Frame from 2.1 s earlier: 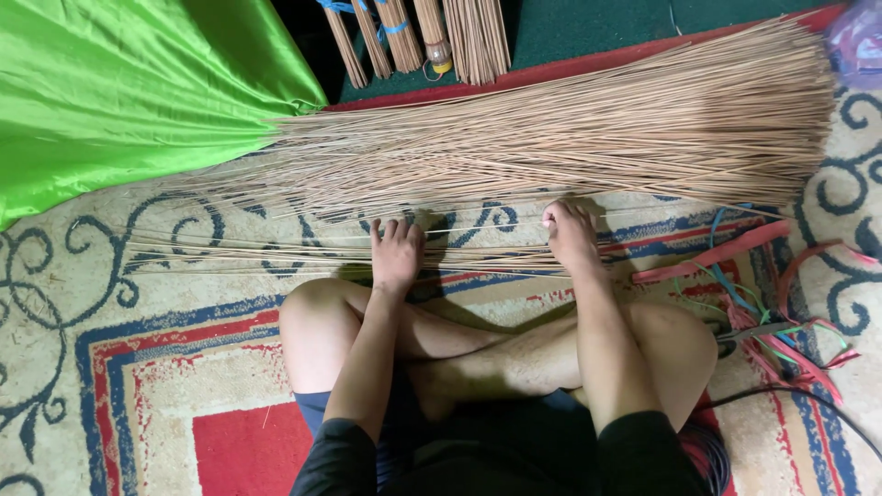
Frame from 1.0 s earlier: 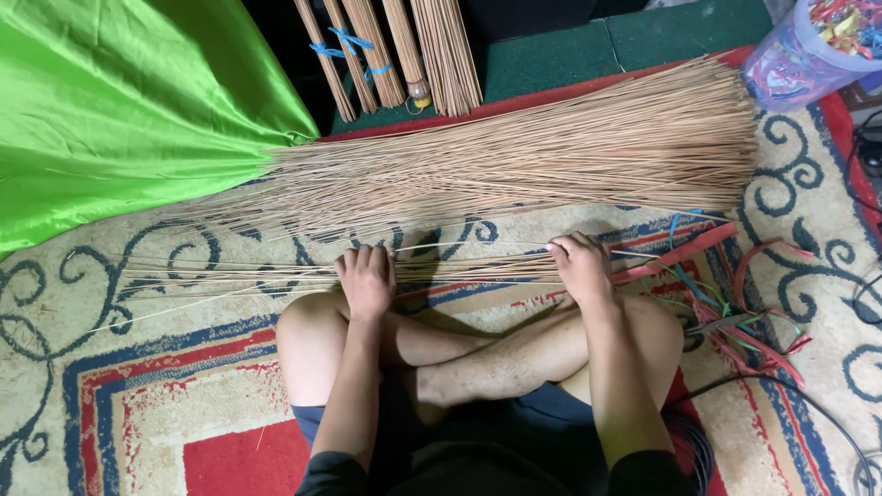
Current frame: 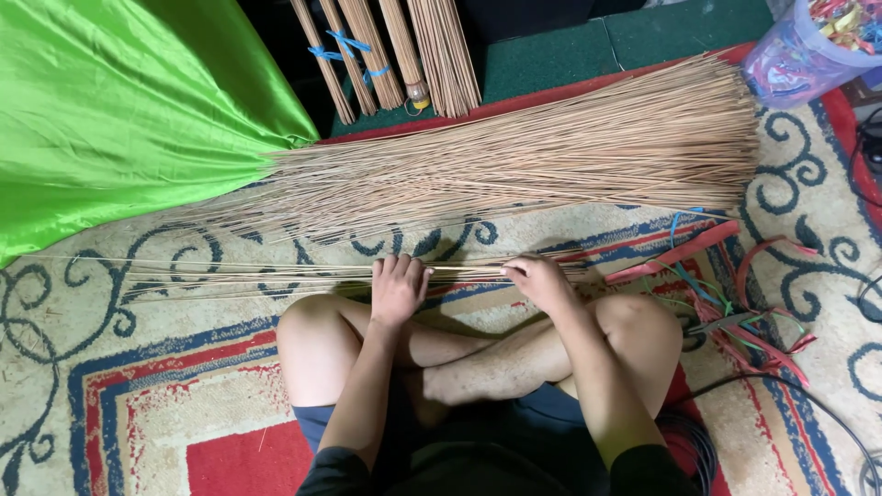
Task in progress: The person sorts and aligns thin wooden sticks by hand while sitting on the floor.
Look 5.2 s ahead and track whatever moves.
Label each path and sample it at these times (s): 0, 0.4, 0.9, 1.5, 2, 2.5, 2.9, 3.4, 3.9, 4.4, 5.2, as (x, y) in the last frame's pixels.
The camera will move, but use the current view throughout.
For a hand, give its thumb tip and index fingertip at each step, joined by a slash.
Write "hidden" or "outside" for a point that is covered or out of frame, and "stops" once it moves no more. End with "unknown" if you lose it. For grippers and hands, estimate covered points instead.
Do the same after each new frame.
single thin wooden stick: (303, 270) (328, 271) (351, 267) (401, 260) (455, 251) (483, 260) (520, 268) (521, 262) (507, 255) (500, 262) (403, 258)
left hand: (430, 269)/(417, 270) (413, 262)/(404, 267) (430, 272)/(423, 277) (417, 264)/(412, 263) (416, 263)/(416, 258) (417, 264)/(410, 264) (428, 267)/(418, 269) (415, 262)/(405, 263) (401, 258)/(390, 262) (427, 269)/(418, 267) (419, 262)/(408, 264)
right hand: (505, 273)/(503, 271) (504, 267)/(504, 264) (490, 273)/(488, 272) (496, 264)/(497, 259) (521, 258)/(516, 251) (509, 269)/(513, 266) (499, 273)/(502, 272) (505, 267)/(511, 266) (512, 258)/(510, 254) (497, 265)/(497, 262) (503, 261)/(501, 259)

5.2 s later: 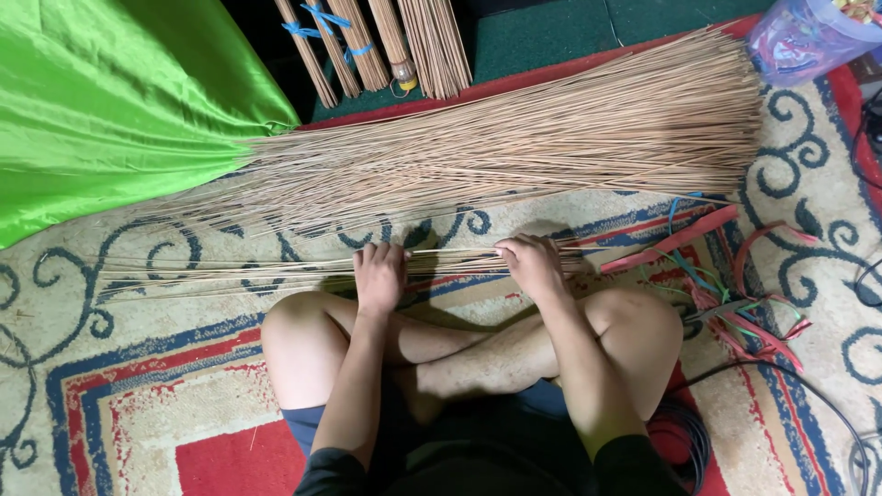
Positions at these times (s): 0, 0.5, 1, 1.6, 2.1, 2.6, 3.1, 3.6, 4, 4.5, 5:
single thin wooden stick: (393, 251) (358, 255) hidden hidden hidden hidden hidden hidden hidden hidden hidden
single thin wooden stick: hidden hidden hidden hidden hidden hidden (423, 233) (410, 229) (378, 232) (369, 258) (363, 269)
left hand: (410, 254)/(399, 256) (397, 250)/(389, 256) (397, 250)/(386, 250) (422, 271)/(410, 254) (423, 257)/(405, 246) (411, 251)/(400, 233) (396, 240)/(393, 243) (368, 252)/(364, 249) (345, 244)/(341, 253) (388, 259)/(378, 262) (416, 271)/(409, 274)
right hand: (498, 251)/(495, 250) (520, 250)/(513, 248) (520, 251)/(516, 244) (515, 267)/(526, 239) (507, 268)/(513, 246) (498, 250)/(499, 231) (512, 234)/(509, 213) (520, 229)/(517, 225) (537, 234)/(536, 228) (543, 245)/(540, 244) (513, 262)/(513, 258)

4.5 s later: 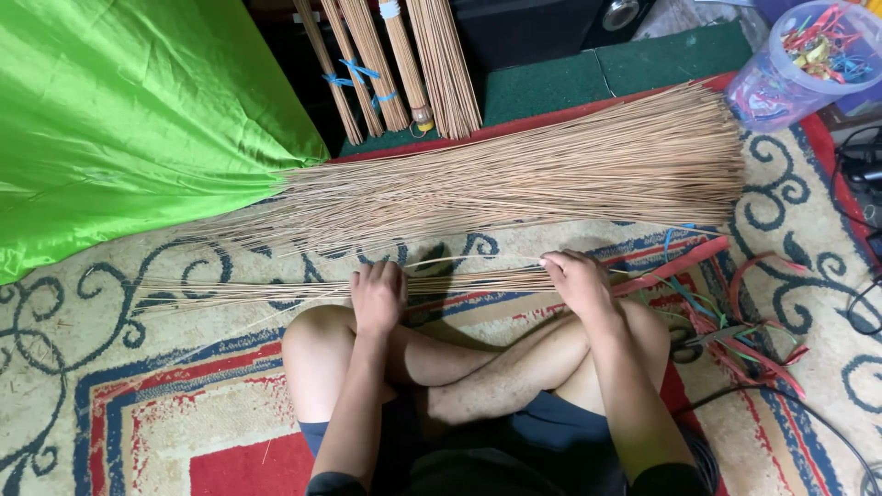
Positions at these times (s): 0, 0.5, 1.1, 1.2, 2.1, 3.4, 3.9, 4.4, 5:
single thin wooden stick: (386, 273) (381, 281) (419, 270) (433, 274) (451, 257) (493, 275) (494, 269) (481, 276) (466, 272)
left hand: (403, 274)/(394, 276) (429, 285)/(422, 287) (406, 274)/(401, 280) (418, 279)/(412, 284) (399, 271)/(390, 275) (420, 282)/(412, 285) (410, 274)/(398, 280) (420, 281)/(412, 285) (422, 284)/(411, 289)
right hand: (545, 263)/(541, 263) (517, 278)/(517, 274) (525, 268)/(527, 264) (512, 274)/(515, 273) (527, 261)/(529, 260) (504, 277)/(512, 276) (512, 271)/(517, 270) (506, 276)/(509, 275) (512, 271)/(513, 269)

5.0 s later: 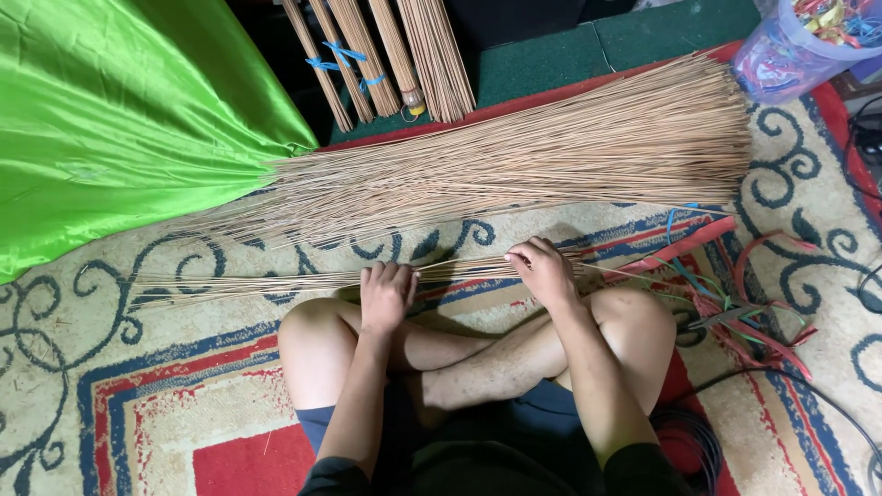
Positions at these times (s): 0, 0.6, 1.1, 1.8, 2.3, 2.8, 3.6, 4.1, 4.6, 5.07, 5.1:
single thin wooden stick: (462, 259) (445, 249) (434, 256) (427, 249) (418, 249) (396, 254) (367, 260) hidden hidden hidden hidden
left hand: (418, 272)/(406, 278) (388, 261)/(379, 268) (405, 265)/(396, 272) (388, 258)/(381, 266) (386, 256)/(381, 260) (392, 261)/(388, 262) (380, 258)/(380, 259) (408, 278)/(404, 267) (411, 280)/(400, 271) (410, 272)/(402, 264) (413, 273)/(404, 265)
right hand: (509, 257)/(510, 255) (515, 253)/(513, 250) (518, 251)/(516, 248) (513, 256)/(513, 254) (520, 253)/(517, 250) (534, 249)/(533, 246) (533, 252)/(529, 253) (517, 299)/(520, 261) (521, 282)/(517, 271) (521, 259)/(529, 253) (524, 258)/(532, 251)

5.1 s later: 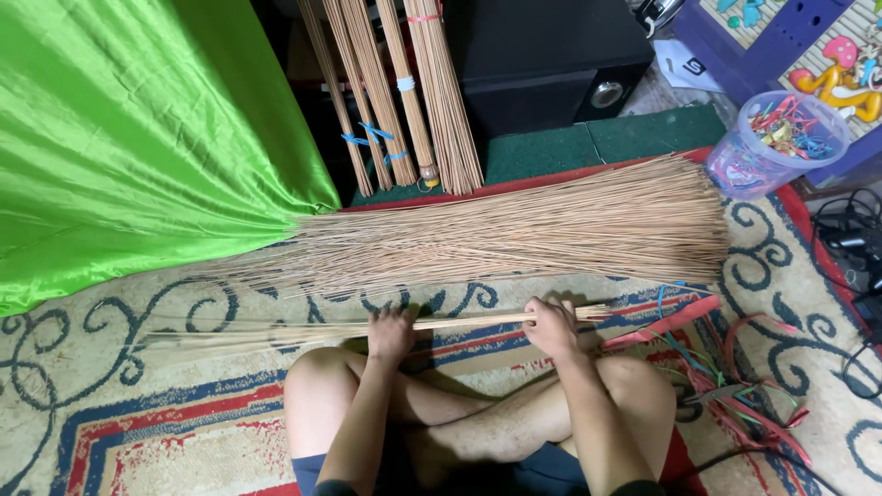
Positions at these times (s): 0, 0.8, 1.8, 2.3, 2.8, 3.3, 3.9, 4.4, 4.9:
left hand: (416, 330)/(408, 322) (404, 324)/(396, 321) (400, 321)/(396, 323) (413, 327)/(402, 327) (415, 328)/(407, 317) (408, 322)/(397, 328) (412, 329)/(399, 329) (411, 333)/(398, 327) (429, 332)/(416, 312)
right hand: (522, 321)/(529, 315) (568, 278)/(557, 277) (626, 277)/(599, 270) (595, 274)/(576, 271) (588, 279)/(586, 277) (601, 275)/(571, 282) (591, 281)/(574, 281) (556, 287)/(560, 291) (528, 321)/(532, 314)

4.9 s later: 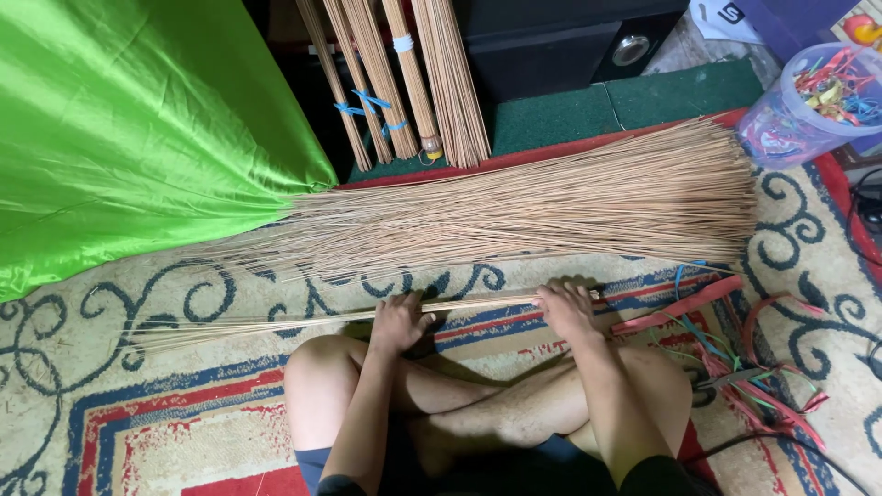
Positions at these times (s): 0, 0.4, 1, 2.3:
single thin wooden stick: hidden hidden (460, 264) (444, 289)
left hand: (433, 317)/(419, 295) (425, 310)/(411, 304) (421, 295)/(410, 275) (409, 303)/(404, 295)
right hand: (537, 305)/(541, 297) (532, 309)/(533, 304) (519, 291)/(520, 269) (506, 277)/(510, 274)

